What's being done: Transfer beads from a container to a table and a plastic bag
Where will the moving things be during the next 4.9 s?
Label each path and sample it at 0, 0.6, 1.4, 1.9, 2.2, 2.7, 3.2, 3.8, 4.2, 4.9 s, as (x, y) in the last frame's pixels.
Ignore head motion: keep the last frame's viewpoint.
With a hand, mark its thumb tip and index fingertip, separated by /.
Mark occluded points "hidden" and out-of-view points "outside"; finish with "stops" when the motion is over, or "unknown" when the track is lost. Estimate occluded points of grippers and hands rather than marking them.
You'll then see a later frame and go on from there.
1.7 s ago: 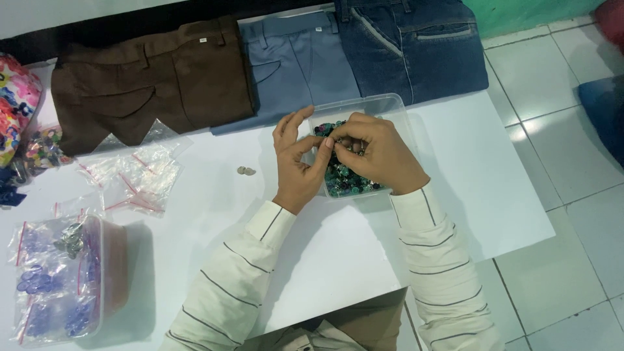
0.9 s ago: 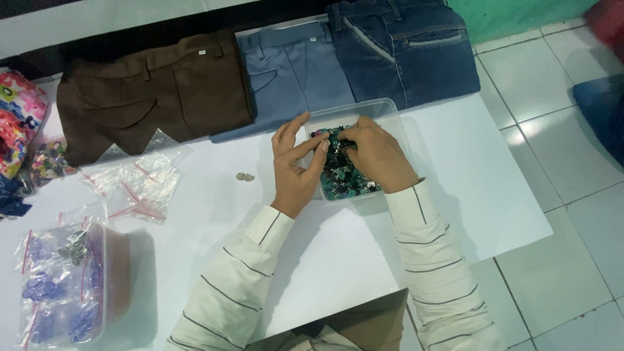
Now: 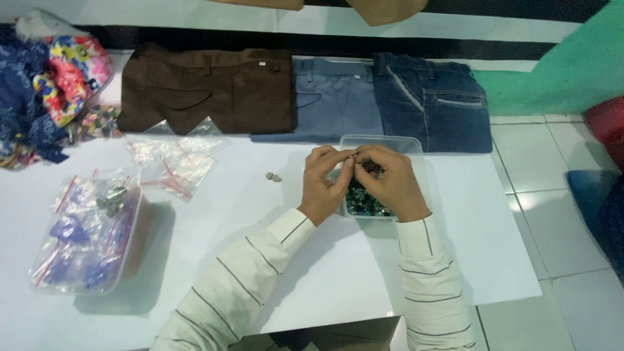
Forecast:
small silver-gray bead: (352, 156) (341, 157) (287, 175) (287, 175) (289, 172) (290, 162) (292, 148) stops
small silver-gray bead: (357, 154) (346, 155) (292, 176) (297, 173) (296, 172) (300, 172) (298, 150) stops
left hand: (350, 160)/(356, 151) (338, 160)/(346, 152) (283, 179)/(285, 176) (278, 171)/(280, 164) (283, 173)/(284, 169) (288, 162)/(294, 149) (372, 138)/(388, 127) (364, 133)/(378, 129) (367, 135)/(380, 132) (368, 132)/(372, 133)
right hand: (351, 163)/(352, 163) (345, 162)/(342, 152) (295, 178)/(293, 175) (300, 177)/(299, 169) (299, 177)/(298, 172) (306, 172)/(306, 167) (420, 134)/(422, 137) (400, 139)/(395, 132) (389, 141)/(383, 132) (388, 125)/(382, 114)

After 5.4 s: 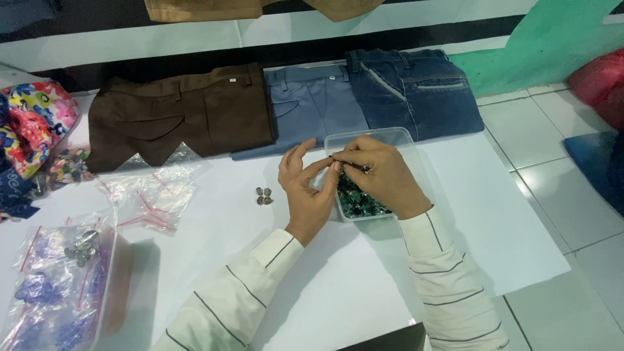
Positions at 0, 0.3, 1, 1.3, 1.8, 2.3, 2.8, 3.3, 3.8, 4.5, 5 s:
small brownish silver bead: (335, 161) (334, 162) (335, 161) (337, 159) (337, 163) (317, 162) (259, 195) (261, 200) (258, 191) stops
small silver-gray bead: hidden hidden hidden hidden (352, 155) (327, 149) (271, 197) (271, 201) (272, 203) (269, 196) (267, 190)
left hand: (335, 163)/(336, 160) (333, 163)/(332, 164) (335, 163)/(333, 165) (336, 162)/(334, 164) (335, 165)/(334, 167) (314, 163)/(314, 167) (258, 196)/(258, 200) (260, 203)/(262, 204) (250, 193)/(250, 203) (313, 193)/(309, 210) (339, 157)/(337, 164)
right hand: (342, 167)/(331, 157) (345, 168)/(336, 156) (356, 174)/(352, 160) (357, 167)/(353, 162) (357, 158)/(354, 158) (332, 148)/(330, 150) (278, 199)/(275, 199) (277, 201)/(276, 202) (276, 203)/(282, 209) (362, 129)/(372, 159) (377, 153)/(362, 140)

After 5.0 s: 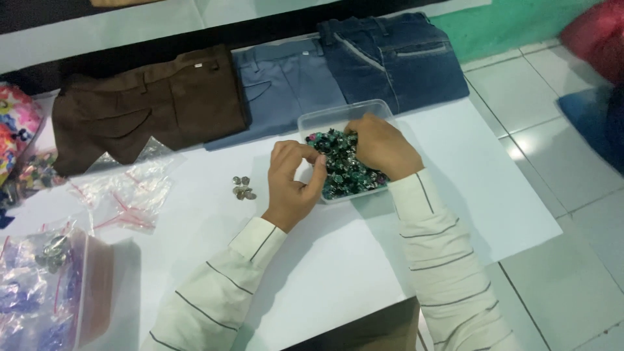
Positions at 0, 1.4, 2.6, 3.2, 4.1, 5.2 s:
left hand: (322, 154)/(321, 163) (317, 150)/(315, 146) (319, 152)/(315, 159) (318, 151)/(315, 159) (309, 146)/(311, 152) (314, 149)/(314, 156)
right hand: (366, 143)/(350, 130) (336, 151)/(329, 153) (342, 150)/(334, 143) (351, 133)/(354, 133) (336, 145)/(330, 152) (350, 146)/(346, 136)

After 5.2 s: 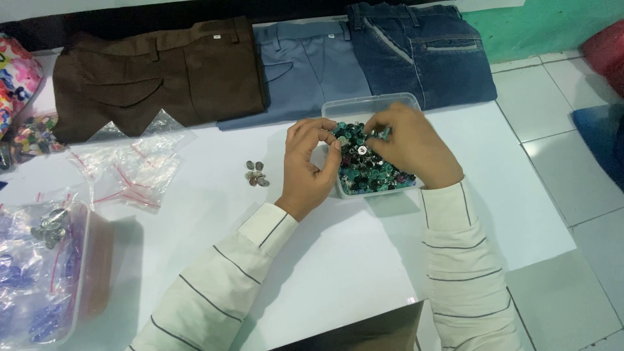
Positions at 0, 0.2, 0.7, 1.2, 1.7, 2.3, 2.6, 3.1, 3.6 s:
small silver-gray bead: (342, 141) (342, 141) (342, 142) (343, 142) (342, 140) (342, 140) (340, 141) (299, 158) (250, 206)
small silver-gray bead: hidden hidden hidden hidden (351, 137) (350, 138) (347, 139) (304, 154) (255, 209)
left hand: (336, 140)/(335, 148) (337, 141)/(336, 149) (337, 141)/(336, 149) (337, 142)/(337, 148) (336, 139)/(336, 147) (333, 140)/(335, 147) (333, 140)/(334, 149) (297, 160)/(298, 165) (245, 211)/(247, 212)
right hand: (370, 141)/(366, 130) (367, 154)/(360, 141) (363, 143)/(356, 144) (365, 158)/(360, 155) (353, 139)/(348, 131) (350, 139)/(345, 132) (348, 142)/(343, 131) (311, 154)/(301, 148) (261, 211)/(255, 208)

